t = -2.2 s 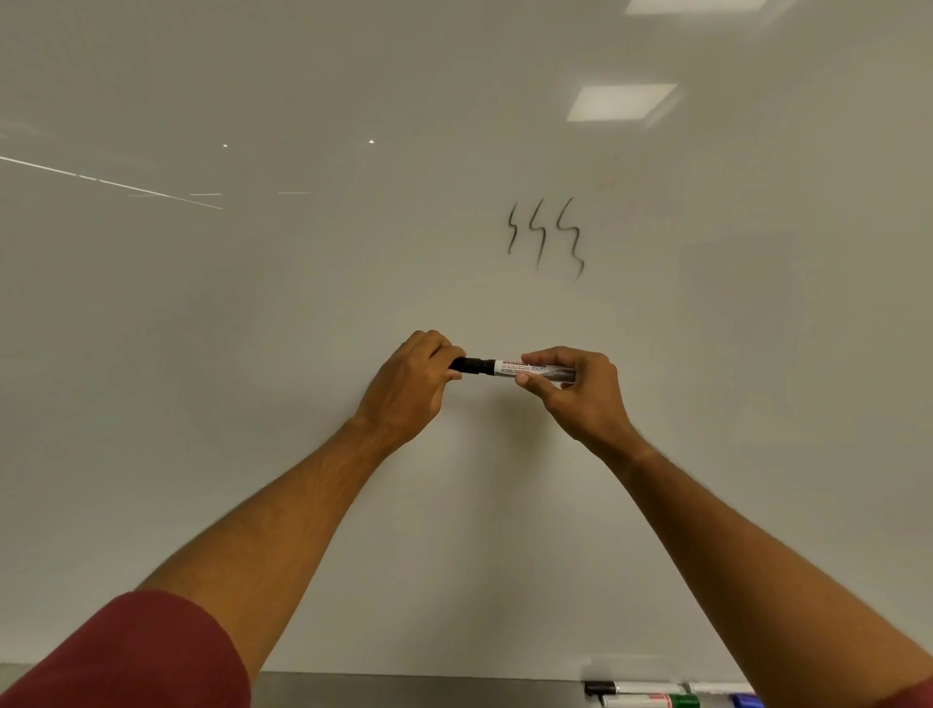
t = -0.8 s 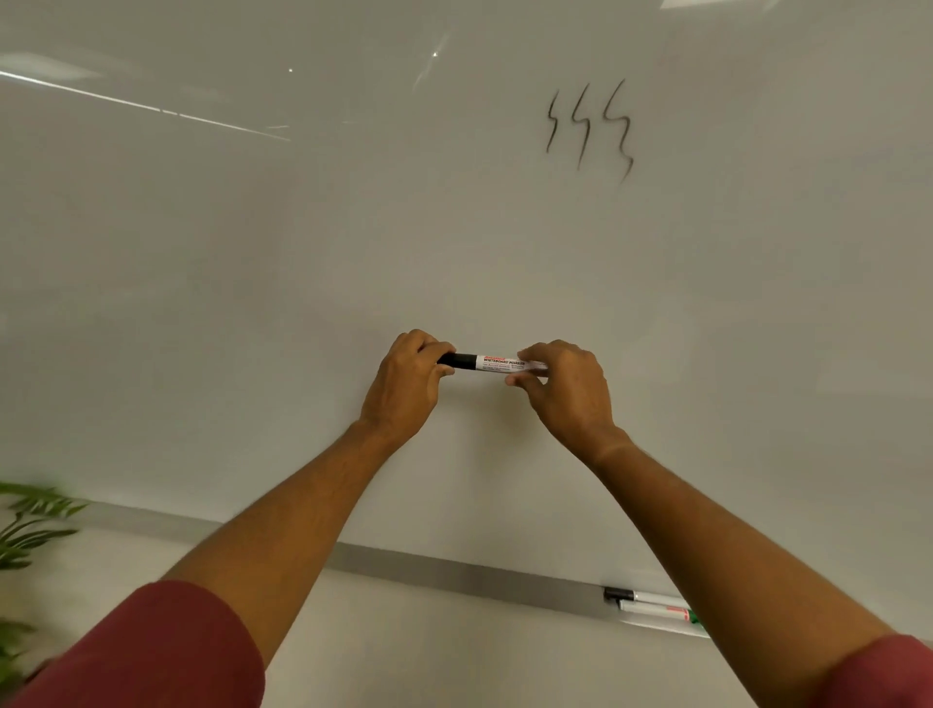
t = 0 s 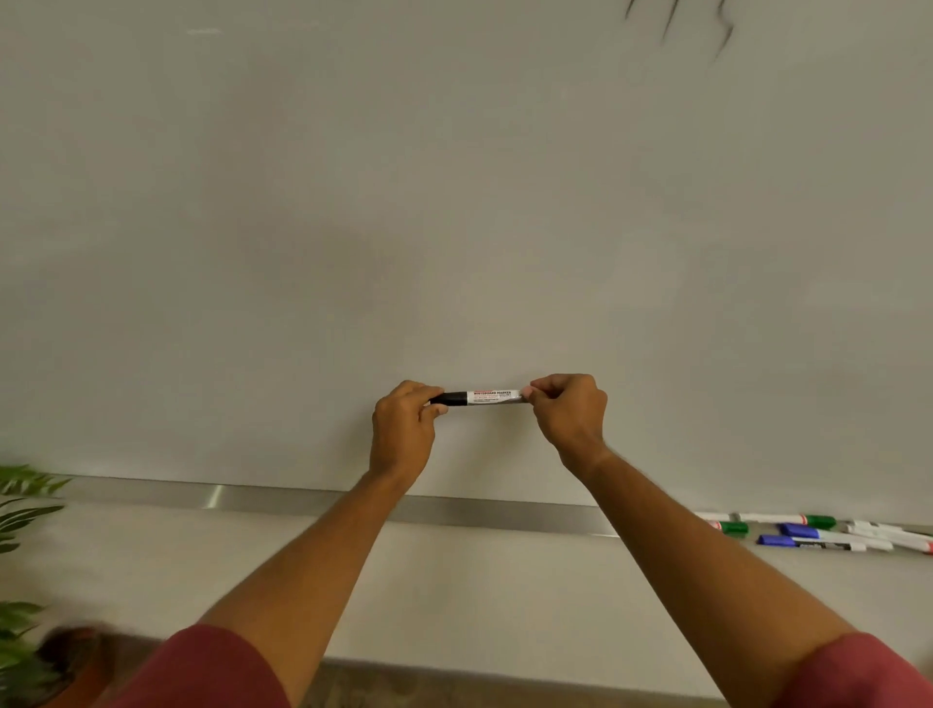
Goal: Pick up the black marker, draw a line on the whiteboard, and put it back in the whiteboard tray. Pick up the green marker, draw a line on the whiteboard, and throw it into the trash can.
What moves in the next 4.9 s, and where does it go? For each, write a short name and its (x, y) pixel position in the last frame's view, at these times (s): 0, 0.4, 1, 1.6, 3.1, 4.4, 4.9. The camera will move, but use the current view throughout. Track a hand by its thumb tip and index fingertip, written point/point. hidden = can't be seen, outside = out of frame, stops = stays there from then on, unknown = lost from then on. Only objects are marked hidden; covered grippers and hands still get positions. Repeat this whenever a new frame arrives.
black-capped marker with red label: (481, 397) (473, 453) (478, 489) (478, 498) (551, 511) stops
green-capped marker: (729, 527) (729, 527) (729, 527) (729, 527) (729, 527) (685, 492) (698, 471)
left hand: (437, 404)/(439, 389) (446, 454)/(443, 463) (435, 471)/(450, 499) (429, 461)/(446, 505) (662, 557)/(632, 492) (677, 543)/(647, 495) (673, 496)/(668, 485)
right hand: (529, 387)/(526, 390) (531, 444)/(527, 475) (534, 472)/(525, 498) (544, 473)/(532, 505) (689, 556)/(713, 520) (694, 503)/(690, 501) (704, 468)/(702, 472)

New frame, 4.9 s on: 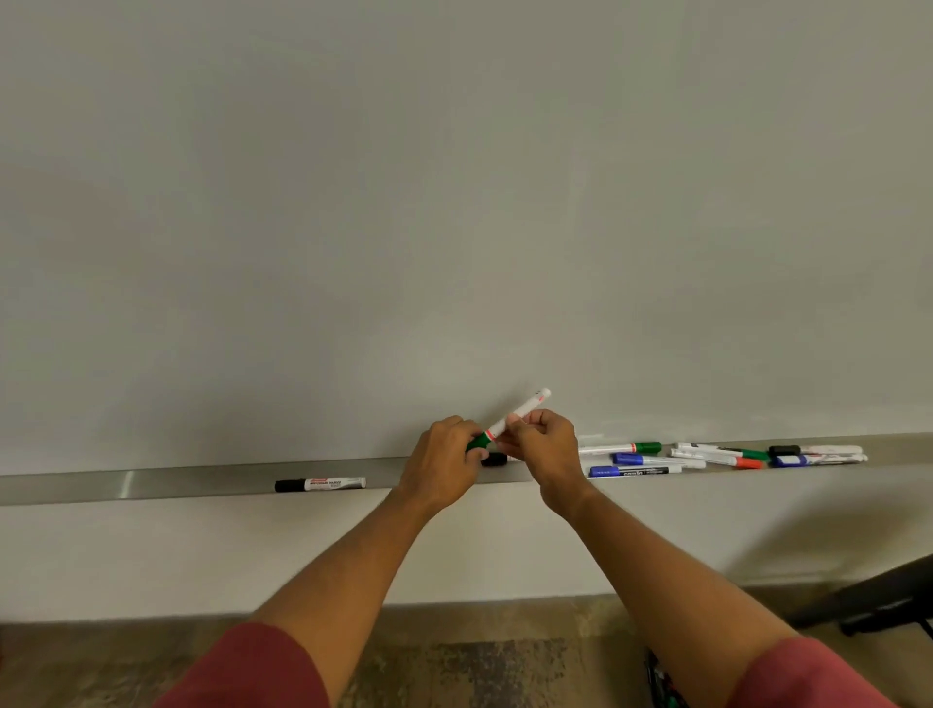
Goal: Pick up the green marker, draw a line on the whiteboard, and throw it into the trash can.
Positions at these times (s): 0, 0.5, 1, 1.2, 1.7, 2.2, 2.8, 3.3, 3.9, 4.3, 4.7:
green-capped marker: (509, 419) (487, 415) (518, 394) (518, 384) (547, 226) outside outside outside outside outside outside
left hand: (483, 447)/(482, 436) (457, 419)/(470, 404) (416, 396)/(426, 396) (432, 385)/(441, 382) (471, 242)/(468, 224) outside outside outside outside outside outside
right hand: (513, 416)/(514, 419) (491, 414)/(481, 394) (529, 400)/(514, 393) (527, 388)/(515, 380) (539, 225)/(546, 217) (606, 5)/outside outside outside outside outside outside

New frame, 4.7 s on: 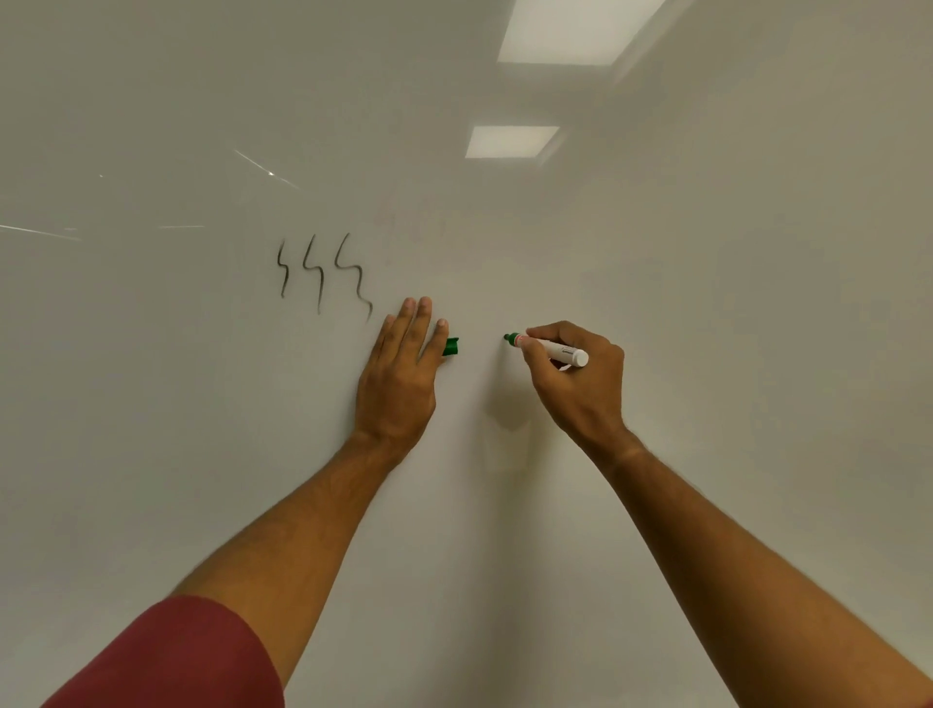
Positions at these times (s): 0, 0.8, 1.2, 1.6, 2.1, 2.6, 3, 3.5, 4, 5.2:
green-capped marker: (547, 349) (463, 403) (461, 443) (491, 515) (622, 632) outside outside outside outside outside
left hand: (418, 360)/(433, 317) (404, 402)/(407, 374) (416, 441)/(419, 414) (454, 514)/(459, 487) (583, 631)/(587, 598) outside outside outside outside outside
right hand: (528, 337)/(524, 345) (464, 406)/(467, 390) (476, 444)/(479, 426) (525, 516)/(515, 500) (651, 640)/(647, 610) outside outside outside outside outside

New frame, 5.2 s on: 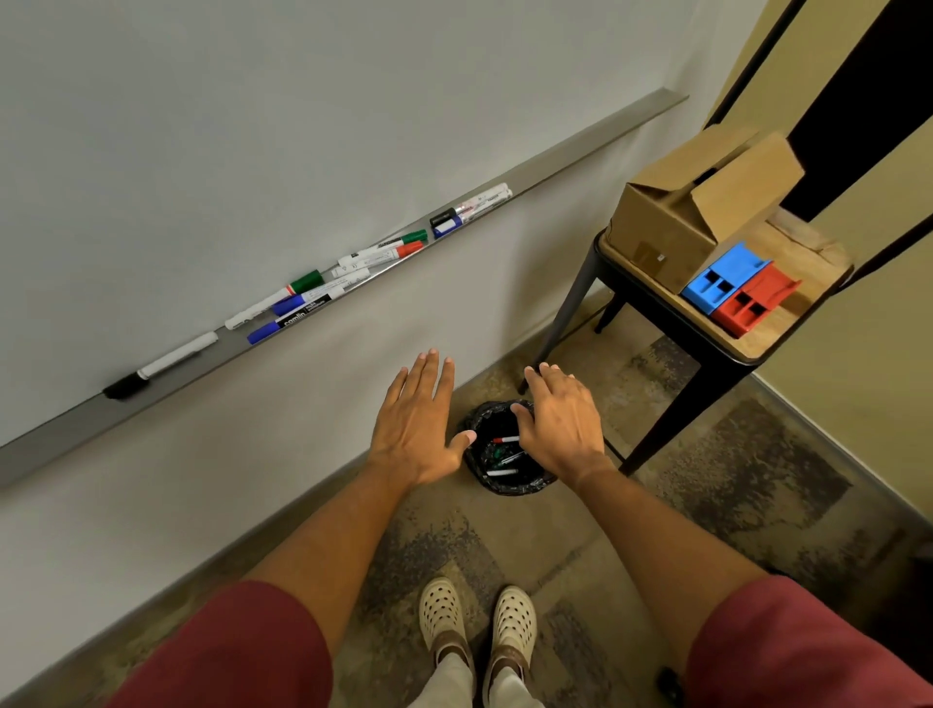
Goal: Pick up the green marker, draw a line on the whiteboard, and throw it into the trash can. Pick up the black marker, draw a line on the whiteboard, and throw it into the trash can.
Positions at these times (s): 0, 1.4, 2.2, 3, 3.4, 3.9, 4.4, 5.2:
black-capped white marker: (162, 363) (162, 363) (150, 377) outside outside hidden hidden hidden
left hand: (476, 425)/(447, 350) (80, 472)/outside (98, 447)/(11, 398) outside outside unknown
right hand: (517, 403)/(532, 366) (114, 424)/(126, 353) (172, 375)/(159, 368) outside outside unknown

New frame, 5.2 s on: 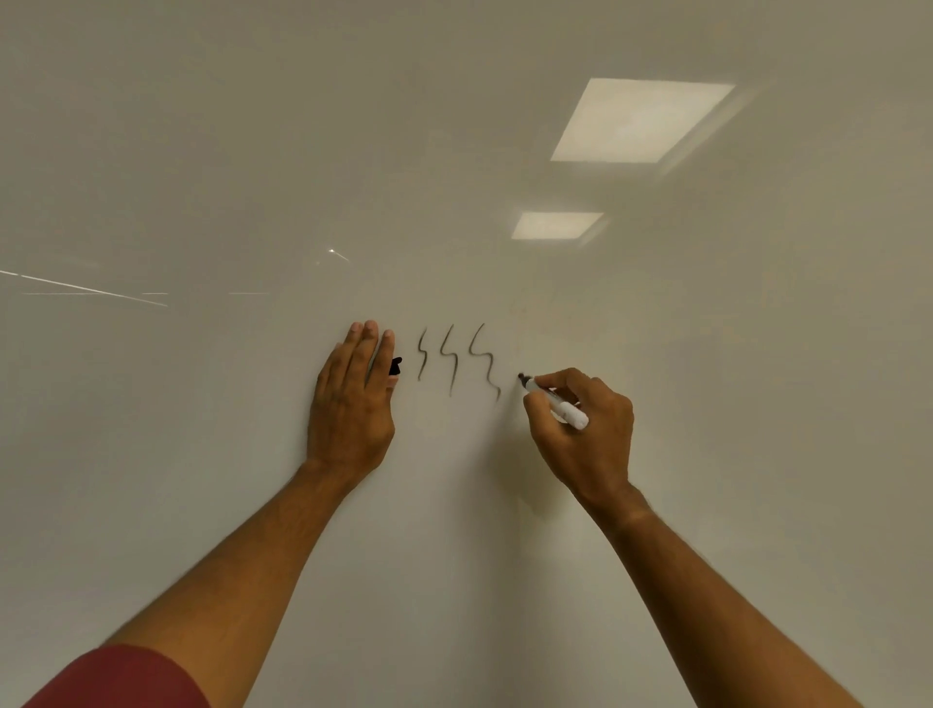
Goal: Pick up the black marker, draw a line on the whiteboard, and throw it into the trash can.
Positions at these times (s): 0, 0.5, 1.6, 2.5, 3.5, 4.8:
black-capped white marker: (554, 401) (566, 383) (516, 487) (479, 520) (538, 586) outside
left hand: (384, 375)/(377, 334) (384, 378)/(378, 335) (438, 498)/(446, 474) (439, 542)/(447, 526) (492, 654)/(476, 577) outside
right hand: (537, 387)/(533, 386) (552, 378)/(547, 383) (521, 507)/(523, 494) (491, 544)/(485, 519) (541, 645)/(541, 612) outside

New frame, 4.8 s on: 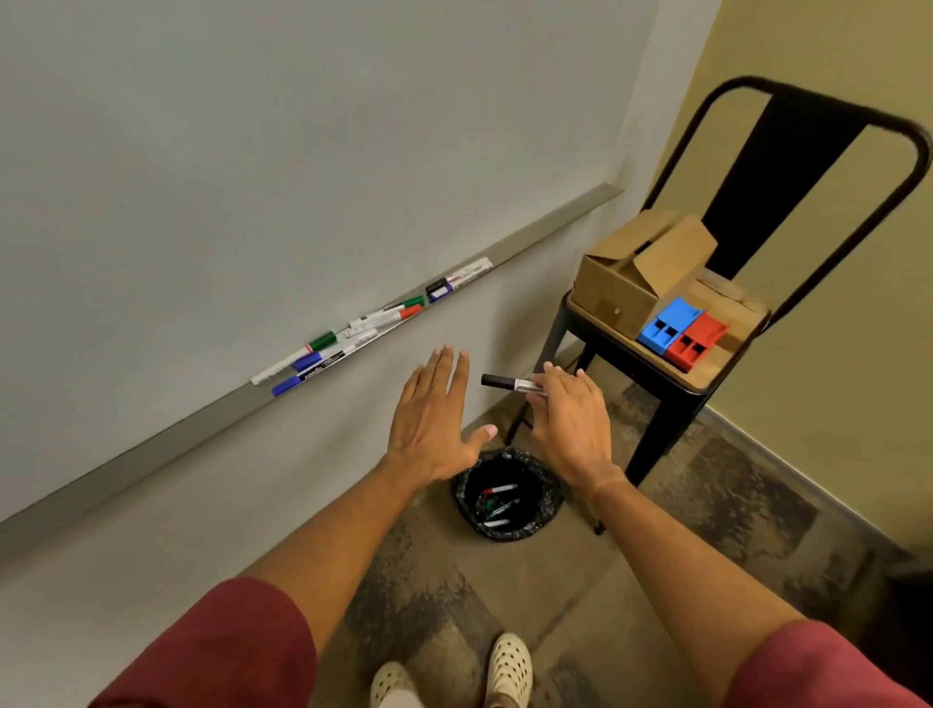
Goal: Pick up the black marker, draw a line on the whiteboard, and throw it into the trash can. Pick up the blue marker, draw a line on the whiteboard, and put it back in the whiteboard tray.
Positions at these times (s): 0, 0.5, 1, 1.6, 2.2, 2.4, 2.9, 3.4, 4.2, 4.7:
black-capped white marker: (519, 385) (525, 442) (503, 507) (503, 507) (503, 507) (503, 507) (503, 507) (503, 507) (503, 507) hidden
blue-capped marker with black label: (308, 372) (308, 372) (308, 372) (308, 372) (308, 372) (308, 372) (308, 372) (306, 375) (270, 377) (131, 446)
left hand: (496, 423)/(461, 346) (508, 436)/(480, 370) (485, 444)/(458, 383) (481, 438)/(458, 374) (414, 424)/(370, 359) (366, 423)/(311, 363) (262, 427)/(196, 373) (257, 426)/(193, 381) (220, 414)/(183, 375) (67, 471)/(73, 453)
right hand: (537, 397)/(535, 382) (550, 428)/(548, 415) (534, 434)/(541, 410) (517, 422)/(528, 394) (437, 403)/(448, 358) (390, 399)/(398, 351) (297, 397)/(303, 352) (301, 386)/(287, 369) (260, 379)/(248, 373) (88, 458)/(93, 450)

